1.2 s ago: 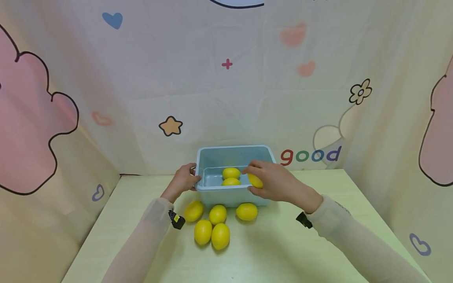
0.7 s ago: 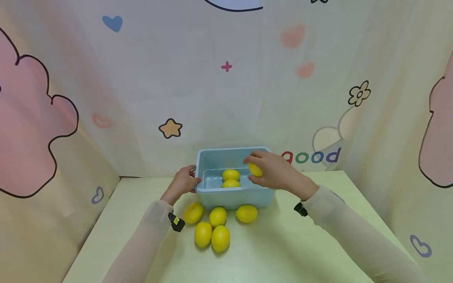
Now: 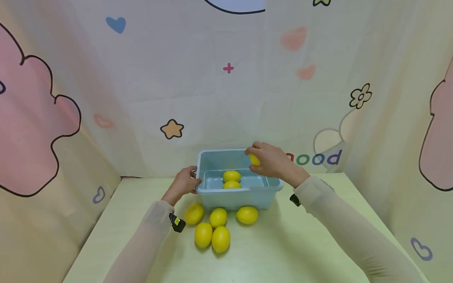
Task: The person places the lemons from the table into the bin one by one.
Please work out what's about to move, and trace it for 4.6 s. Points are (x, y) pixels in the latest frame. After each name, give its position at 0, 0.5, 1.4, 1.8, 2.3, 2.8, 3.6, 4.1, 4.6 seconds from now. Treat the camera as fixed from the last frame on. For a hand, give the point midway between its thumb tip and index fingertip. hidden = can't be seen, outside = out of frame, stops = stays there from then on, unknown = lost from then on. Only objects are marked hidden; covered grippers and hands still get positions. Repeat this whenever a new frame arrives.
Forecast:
yellow lemon: (255, 159) (251, 155) (247, 152) (244, 155) (243, 159) (244, 162) (251, 185) stops
right hand: (248, 161) (246, 157) (243, 156) (241, 159) (240, 164) (241, 166) (243, 165) (243, 164) (241, 168)

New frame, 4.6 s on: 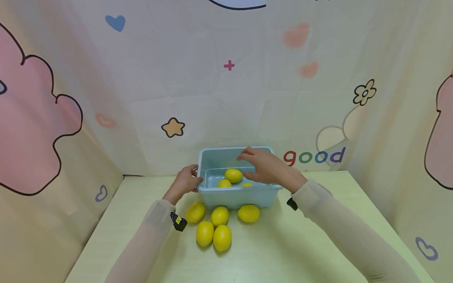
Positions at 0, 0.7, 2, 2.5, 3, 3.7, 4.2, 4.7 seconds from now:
yellow lemon: (248, 213) (248, 213) (248, 213) (248, 213) (248, 213) (246, 214) (247, 217) (248, 223)
right hand: (242, 166) (245, 179) (249, 219) (250, 218) (248, 217) (246, 216) (246, 214) (246, 218)

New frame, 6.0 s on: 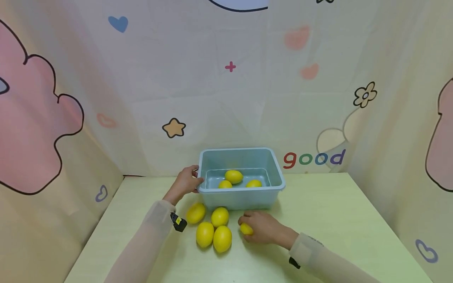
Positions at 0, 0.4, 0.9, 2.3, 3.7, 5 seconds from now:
yellow lemon: (247, 229) (247, 230) (247, 229) (250, 192) (255, 142) (252, 145)
right hand: (244, 225) (243, 227) (242, 227) (243, 190) (248, 146) (247, 150)

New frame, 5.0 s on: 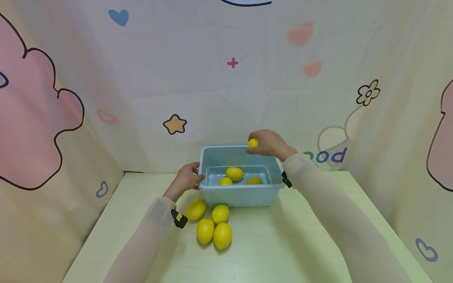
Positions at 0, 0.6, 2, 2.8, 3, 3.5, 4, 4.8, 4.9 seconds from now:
yellow lemon: (253, 143) (245, 153) (254, 174) stops
right hand: (248, 148) (242, 157) (244, 153) (272, 155) (276, 158) (277, 166) stops

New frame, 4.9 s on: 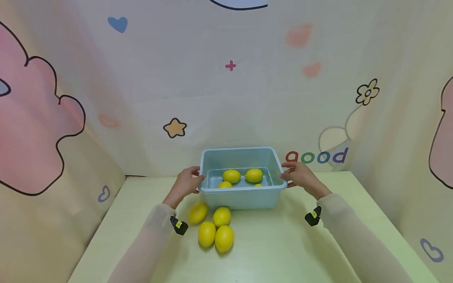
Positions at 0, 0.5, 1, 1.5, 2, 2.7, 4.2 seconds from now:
left hand: (208, 170) (201, 168) (198, 184) (205, 204) (205, 208) (208, 207) (204, 214)

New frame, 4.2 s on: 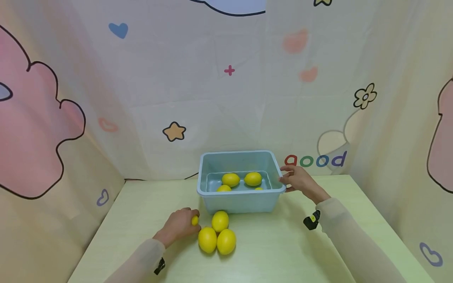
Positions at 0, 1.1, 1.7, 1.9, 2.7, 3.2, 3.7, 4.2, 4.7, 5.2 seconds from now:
yellow lemon: (194, 220) (186, 206) (187, 191) (190, 185) (199, 159) (207, 148) (212, 144) (216, 147) (217, 150) (220, 155)
left hand: (203, 217) (197, 201) (200, 185) (203, 181) (212, 157) (219, 148) (223, 146) (226, 147) (226, 153) (228, 158)

